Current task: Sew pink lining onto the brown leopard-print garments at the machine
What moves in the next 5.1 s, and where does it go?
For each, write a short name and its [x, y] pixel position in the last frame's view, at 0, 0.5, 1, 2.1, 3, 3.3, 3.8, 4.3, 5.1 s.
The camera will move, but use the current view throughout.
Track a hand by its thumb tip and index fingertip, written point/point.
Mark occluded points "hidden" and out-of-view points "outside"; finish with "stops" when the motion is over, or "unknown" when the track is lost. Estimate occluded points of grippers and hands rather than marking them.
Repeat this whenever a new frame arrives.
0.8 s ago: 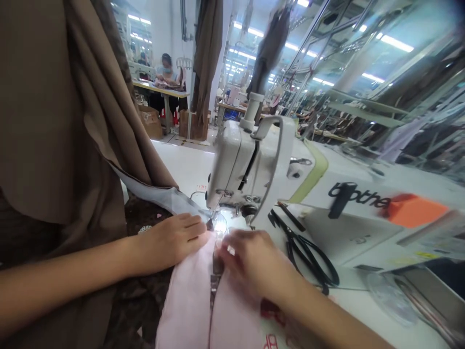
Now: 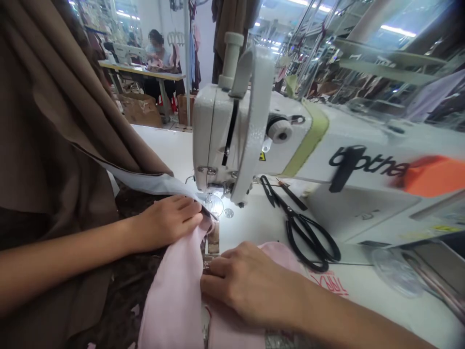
pink lining strip: [176, 296] [177, 281] [179, 277] [182, 276] [206, 285] [196, 293] [208, 286] [167, 343] [160, 286]
brown leopard-print garment: [73, 189] [75, 195] [74, 192] [109, 192] [66, 185] [69, 190] [50, 193] [27, 189] outside
right hand: [208, 289]/[216, 294] [242, 226]/[233, 224] [215, 209]/[213, 210] [214, 225]/[208, 219] [212, 225]/[211, 227] [213, 223]/[212, 225] [222, 229]/[223, 228] outside [178, 294]/[179, 278]

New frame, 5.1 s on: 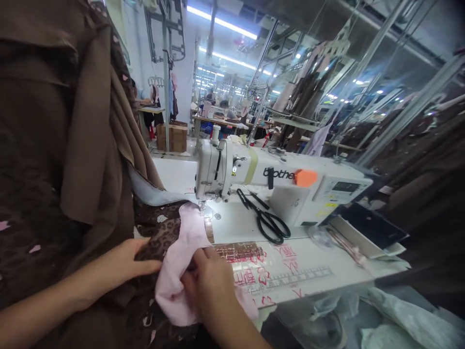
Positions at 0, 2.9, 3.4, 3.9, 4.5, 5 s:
pink lining strip: [178, 271] [185, 298] [182, 304] [191, 302] [181, 320] [189, 314]
brown leopard-print garment: [84, 199] [97, 215] [101, 216] [112, 218] [107, 221] [107, 223]
left hand: [168, 258]/[167, 252] [178, 238]/[198, 237] [188, 244]/[191, 250] [194, 259]/[196, 267] [192, 282]/[184, 293] [188, 290]/[204, 281]
right hand: [191, 275]/[191, 264] outside unknown

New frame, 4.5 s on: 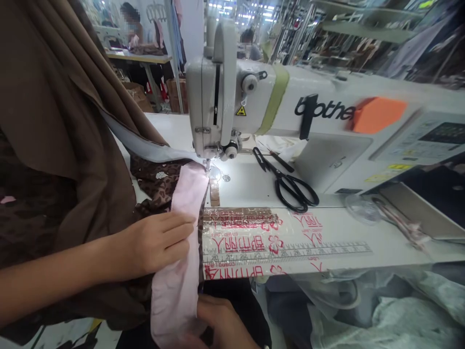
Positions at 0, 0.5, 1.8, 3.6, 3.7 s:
pink lining strip: [178, 271] [185, 268] [192, 236] stops
brown leopard-print garment: [80, 174] [78, 177] [87, 155] [97, 179] [92, 175]
left hand: [184, 244]/[178, 252] [181, 250]/[200, 242] [192, 197]/[208, 195] unknown
right hand: outside/[176, 330] outside/[193, 341] [208, 236]/[211, 240] [205, 237]/[207, 228] [206, 237]/[207, 228]

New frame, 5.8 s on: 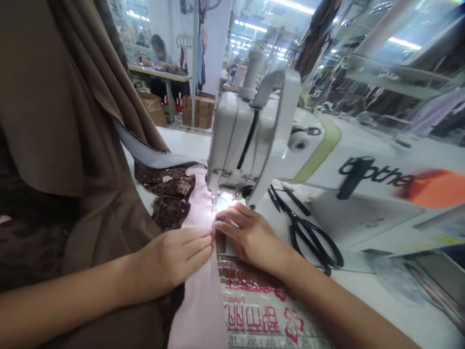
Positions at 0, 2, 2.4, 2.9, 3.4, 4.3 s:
pink lining strip: [201, 276] [188, 323] [182, 319] [175, 314] [171, 336] [177, 309]
brown leopard-print garment: [80, 184] outside [14, 193] [45, 195] [66, 197] [90, 199]
left hand: [211, 251]/[220, 246] [181, 232]/[206, 224] unknown

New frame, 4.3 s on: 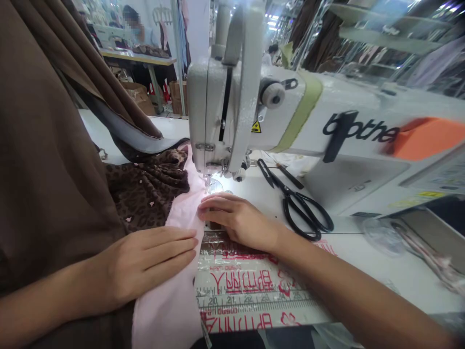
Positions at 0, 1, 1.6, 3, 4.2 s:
pink lining strip: [173, 281] [184, 261] [198, 264] [199, 257] [198, 241]
brown leopard-print garment: [65, 189] [93, 178] [86, 186] [106, 179] [102, 166]
left hand: [171, 264]/[202, 260] [189, 248]/[204, 251] [198, 242]/[213, 237] [188, 237]/[204, 240] [198, 228]/[212, 229]
right hand: [216, 218]/[198, 217] [216, 215]/[199, 214] [215, 211]/[204, 213] [217, 206]/[205, 206] [217, 212]/[204, 212]

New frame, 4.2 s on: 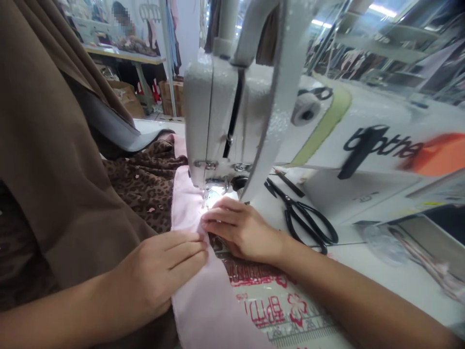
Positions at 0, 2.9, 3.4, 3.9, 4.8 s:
pink lining strip: [200, 286] [164, 184] [186, 188] [199, 287] [196, 287]
brown leopard-print garment: [73, 194] outside outside outside [20, 200]
left hand: [199, 266]/[215, 262] outside/[100, 313] [179, 168]/[172, 167] [180, 265]/[210, 248] [195, 264]/[203, 258]
right hand: [217, 234]/[203, 235] outside [198, 312]/[195, 304] [203, 315]/[206, 314] [225, 230]/[212, 230]

